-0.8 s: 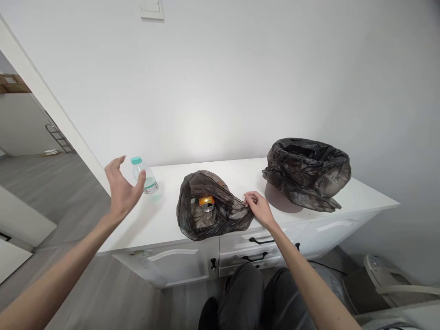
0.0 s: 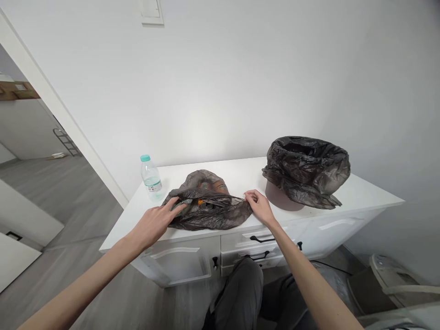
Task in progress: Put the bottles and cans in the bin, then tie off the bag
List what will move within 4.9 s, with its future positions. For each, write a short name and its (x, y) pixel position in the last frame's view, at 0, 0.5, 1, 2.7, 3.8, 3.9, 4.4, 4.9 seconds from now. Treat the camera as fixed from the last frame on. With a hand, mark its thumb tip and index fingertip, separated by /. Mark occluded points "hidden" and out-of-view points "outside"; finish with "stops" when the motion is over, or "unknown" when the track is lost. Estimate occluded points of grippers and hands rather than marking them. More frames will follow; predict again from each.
loose black plastic bag: (208, 204) (212, 205) (209, 210) (193, 219) (201, 217) stops
clear bottle with teal cap: hidden (193, 210) (169, 188) (136, 186) stops
orange soda can: (202, 202) (202, 202) (202, 202) (202, 202) (175, 195) (160, 201) (123, 215) (130, 208)
left hand: (162, 218)/(186, 205) (183, 212)/(197, 201) (166, 189)/(164, 176) (126, 195)/(121, 187) (186, 203)/(180, 184) unknown
right hand: (246, 194)/(245, 196) (246, 194)/(245, 196) (245, 195)/(244, 197) (238, 206)/(239, 208) (240, 202)/(241, 205) stops

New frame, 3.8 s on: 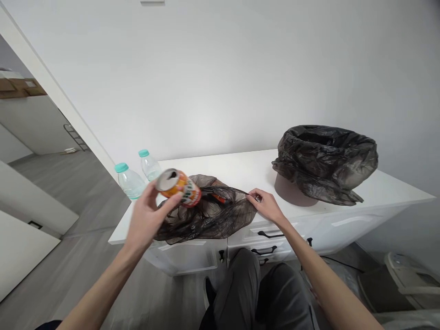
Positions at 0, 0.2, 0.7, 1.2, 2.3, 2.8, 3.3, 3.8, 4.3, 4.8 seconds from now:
loose black plastic bag: (206, 211) (203, 212) (204, 212) (206, 213) (215, 210) (210, 213) (212, 214) (219, 217) (229, 235) (217, 228)
orange soda can: (179, 188) (164, 194) (127, 209) (133, 202) stops
orange soda can: (219, 197) (219, 197) (219, 197) (219, 197) (198, 173) (156, 199) stops
right hand: (247, 196)/(248, 199) (249, 193)/(250, 197) (250, 195)/(251, 198) (250, 195)/(250, 198) (258, 186)/(257, 190) (256, 188)/(256, 192) (256, 188)/(255, 192) (268, 196)/(268, 201) (263, 228)/(259, 216) (253, 237)/(241, 237)

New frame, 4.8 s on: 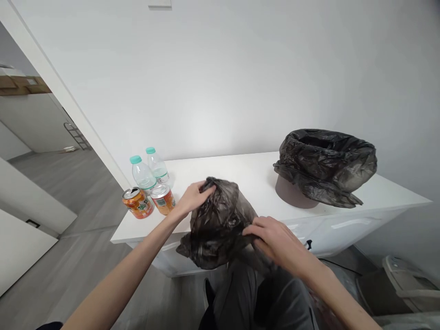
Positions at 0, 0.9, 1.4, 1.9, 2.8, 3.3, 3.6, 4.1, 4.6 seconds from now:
loose black plastic bag: (220, 227) (237, 200) (234, 196) (234, 192) (254, 228) (233, 214) (232, 215) (232, 214) (233, 207)
left hand: (219, 193)/(213, 195) (185, 156)/(188, 157) (202, 147)/(204, 153) (182, 179)/(187, 178) (213, 231)/(213, 215) (209, 219)/(208, 203) (202, 220)/(203, 205) (196, 242)/(206, 217) (185, 221)/(203, 207)
right hand: (256, 237)/(244, 237) (235, 271)/(235, 267) (198, 268)/(191, 231) unknown

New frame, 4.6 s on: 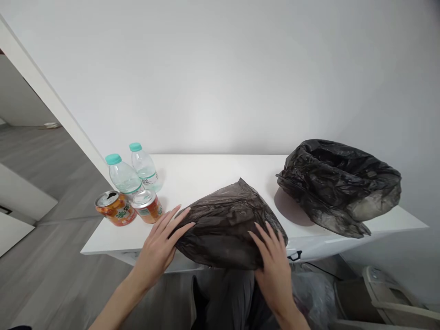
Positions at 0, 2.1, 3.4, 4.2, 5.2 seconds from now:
loose black plastic bag: (228, 226) (227, 218) (224, 219) (223, 217) (251, 177)
left hand: (172, 239)/(194, 224) (219, 251)/(226, 219) (214, 220)/(222, 207) (199, 221)/(200, 203) (197, 218)/(195, 202)
right hand: (262, 260)/(248, 231) (232, 224)/(245, 195) (224, 221)/(222, 206) (204, 239)/(208, 220) (237, 188)/(241, 178)

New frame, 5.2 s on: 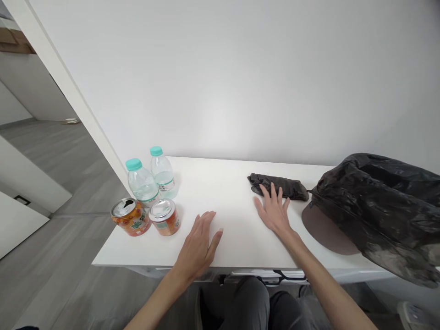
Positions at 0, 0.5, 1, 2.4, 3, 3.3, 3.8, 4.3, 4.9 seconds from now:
loose black plastic bag: (278, 187) (290, 185) (338, 201) stops
clear bottle with teal cap: (163, 173) (163, 173) (163, 173) (163, 173) (163, 173) (164, 174) (165, 175) (318, 88) (275, 178)
small bin with black liner: (371, 213) (371, 213) (371, 213) (263, 195) (267, 197) stops
left hand: (220, 233)/(218, 213) (221, 232)/(219, 214) (224, 234)/(222, 217) (230, 267)/(229, 247) (228, 281)/(231, 256) (177, 173)/(173, 159) (171, 156)/(169, 151) (325, 69)/(325, 27) (278, 163)/(278, 156)
right hand: (260, 198)/(264, 187) (273, 191)/(280, 185) (385, 228)/(384, 191) (279, 207)/(279, 195) (378, 217)/(365, 204) (313, 224)/(308, 220) (308, 232)/(303, 228) stops

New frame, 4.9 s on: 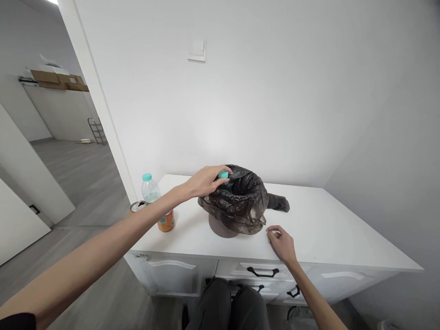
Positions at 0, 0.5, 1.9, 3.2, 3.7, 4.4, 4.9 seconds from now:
clear bottle with teal cap: (224, 185) (224, 187) (236, 189) stops
clear bottle with teal cap: (151, 192) (151, 192) (218, 161) (247, 185) stops
orange soda can: (140, 210) (140, 210) (140, 210) (140, 210) (140, 210) (143, 217) (227, 171)
orange soda can: (166, 220) (166, 220) (166, 220) (168, 220) (220, 170) (221, 186) hidden
left hand: (229, 179)/(233, 176) (227, 187)/(229, 182) (209, 141)/(205, 131) (169, 225)/(172, 209) (225, 176)/(220, 157) (148, 215)/(145, 201) (233, 170)/(230, 147)

